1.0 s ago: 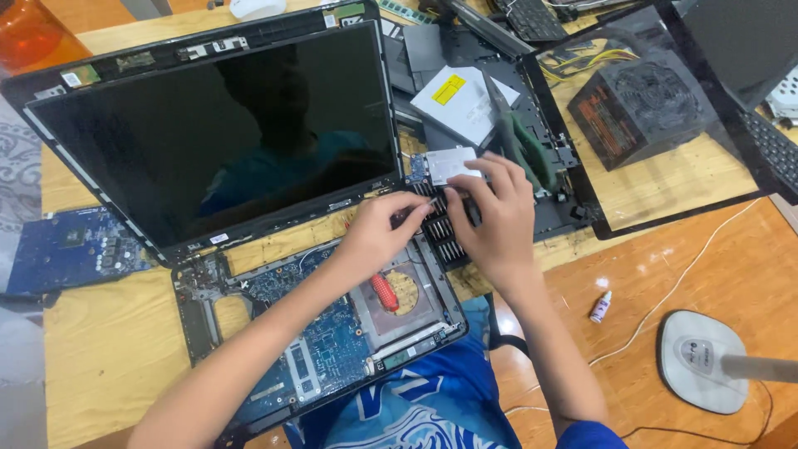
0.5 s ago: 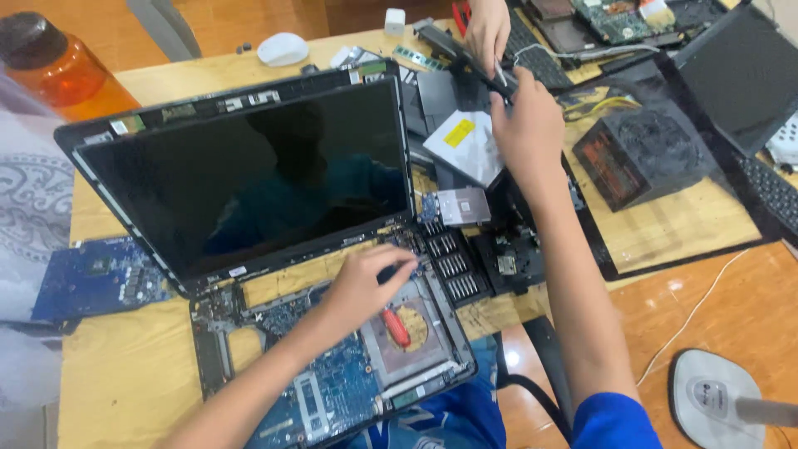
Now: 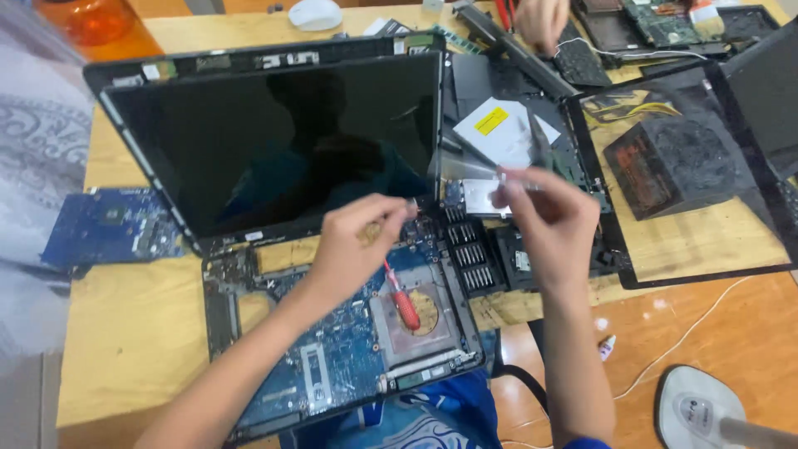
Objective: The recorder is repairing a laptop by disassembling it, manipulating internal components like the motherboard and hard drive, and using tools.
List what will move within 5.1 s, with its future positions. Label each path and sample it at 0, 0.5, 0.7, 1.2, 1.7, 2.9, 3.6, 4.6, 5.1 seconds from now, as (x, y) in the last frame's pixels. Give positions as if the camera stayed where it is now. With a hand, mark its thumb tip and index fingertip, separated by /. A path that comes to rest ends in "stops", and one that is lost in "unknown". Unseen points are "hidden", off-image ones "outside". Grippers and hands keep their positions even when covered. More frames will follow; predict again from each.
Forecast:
silver precision screwdriver: (486, 172) (429, 254) (424, 253) (416, 252) (419, 261) (474, 255) (457, 220) stops
small metal screwdriver bit: (413, 203) (411, 239) (413, 251) (405, 254) (409, 261) hidden hidden hidden hidden
left hand: (406, 219)/(411, 210) (403, 249)/(408, 238) (404, 261)/(408, 247) (400, 265)/(401, 254) (398, 271)/(403, 256) (411, 273)/(417, 233) (406, 278)/(398, 264) (421, 257)/(412, 236) (417, 250)/(427, 235)
right hand: (507, 185)/(504, 174) (441, 258)/(429, 267) (428, 256)/(418, 254) (414, 277)/(418, 236) (430, 272)/(416, 239) (464, 254)/(451, 246) (449, 223)/(451, 224) stops

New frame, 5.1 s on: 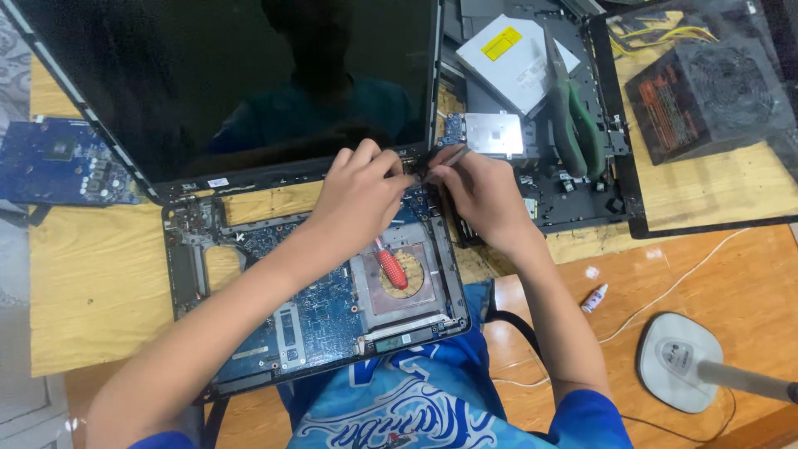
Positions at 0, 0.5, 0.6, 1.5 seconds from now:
left hand: (400, 199)/(411, 183) (401, 200)/(412, 185) (402, 199)/(413, 185) (413, 189)/(420, 173)

